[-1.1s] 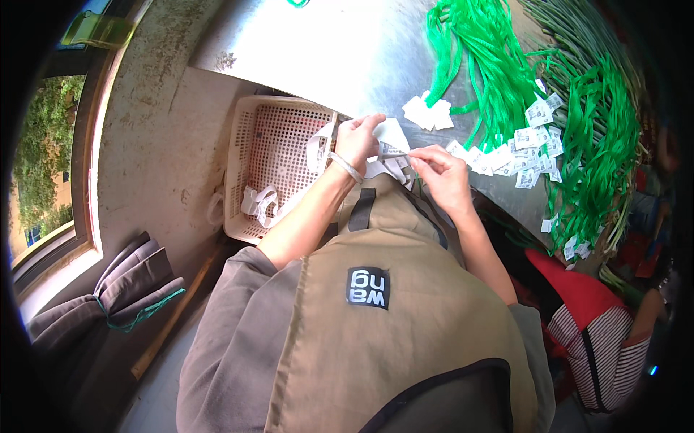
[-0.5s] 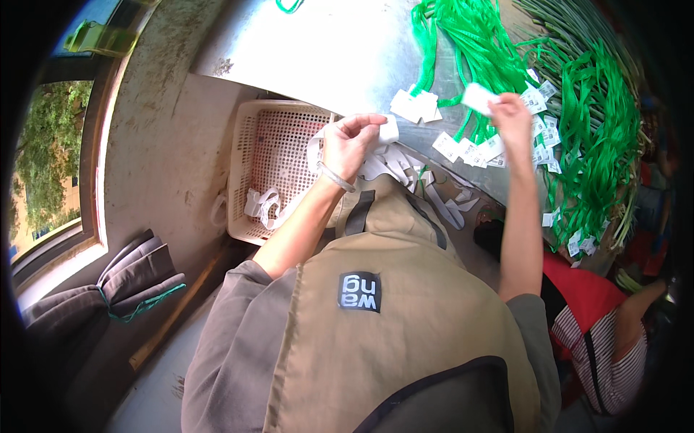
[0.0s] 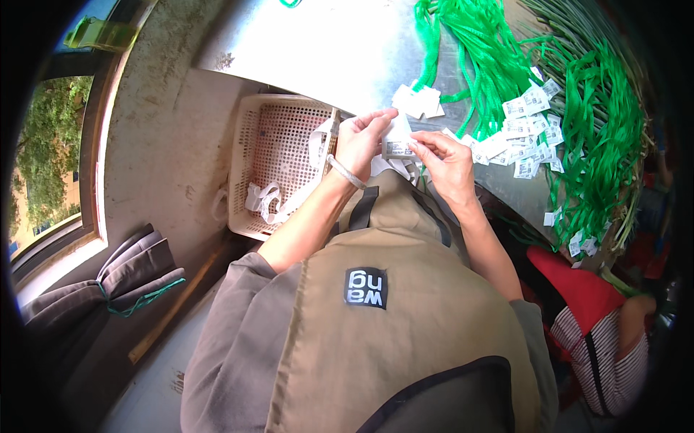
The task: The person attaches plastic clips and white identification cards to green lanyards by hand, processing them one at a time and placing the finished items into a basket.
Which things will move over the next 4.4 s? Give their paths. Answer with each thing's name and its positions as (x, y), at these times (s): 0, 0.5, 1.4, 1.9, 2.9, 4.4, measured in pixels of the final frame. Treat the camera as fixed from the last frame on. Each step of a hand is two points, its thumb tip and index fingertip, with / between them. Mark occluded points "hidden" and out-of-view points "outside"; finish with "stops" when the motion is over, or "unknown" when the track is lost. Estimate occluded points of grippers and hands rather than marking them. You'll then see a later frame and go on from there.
white label roll with backing strip: (393, 128) (367, 118) (398, 125) (380, 113) (371, 118) (395, 121)
white printed label: (397, 148) (423, 100) (424, 99) (424, 99) hidden hidden
white printed label: hidden hidden (404, 143) (387, 133) (428, 101) (433, 84)
left hand: (388, 118)/(395, 114) (364, 115)/(362, 105) (394, 112)/(402, 108) (374, 98)/(384, 97) (374, 124)/(374, 108) (392, 112)/(401, 109)
right hand: (414, 148)/(414, 137) (429, 102)/(427, 101) (423, 144)/(421, 135) (403, 132)/(404, 121) (437, 94)/(437, 94) (414, 138)/(414, 130)

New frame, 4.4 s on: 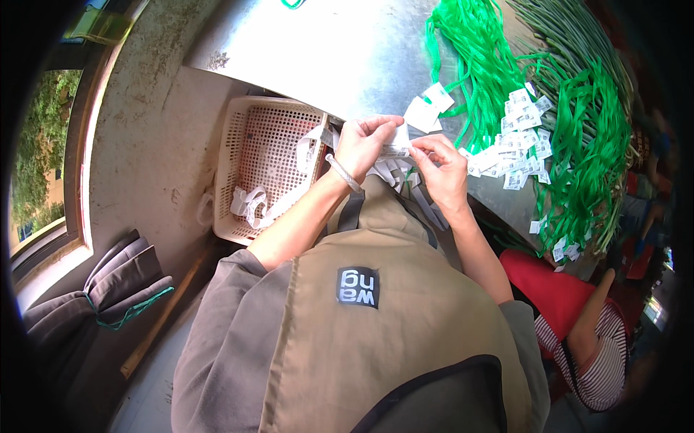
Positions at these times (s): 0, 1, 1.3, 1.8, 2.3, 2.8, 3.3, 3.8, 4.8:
white label roll with backing strip: (396, 134) (411, 144) (418, 144) (405, 137) (394, 133) (382, 133) (401, 141) (393, 138) (386, 137)
white printed label: hidden hidden (421, 161) (408, 154) (399, 153) (449, 113) (487, 112) (487, 112) hidden
white printed label: hidden hidden hidden hidden hidden hidden (402, 161) (396, 156) (458, 112)
left hand: (393, 125)/(402, 122) (401, 141)/(407, 134) (412, 134)/(420, 132) (403, 127)/(411, 124) (390, 117)/(394, 117) (386, 140)/(386, 121) (394, 134)/(402, 131) (391, 128)/(398, 126) (386, 139)/(387, 124)
right hand: (414, 152)/(414, 144) (513, 120)/(521, 111) (439, 165)/(439, 148) (424, 159)/(424, 145) (417, 159)/(416, 151) (462, 112)/(464, 101) (422, 163)/(420, 151) (412, 161)/(411, 152) (469, 109)/(473, 107)

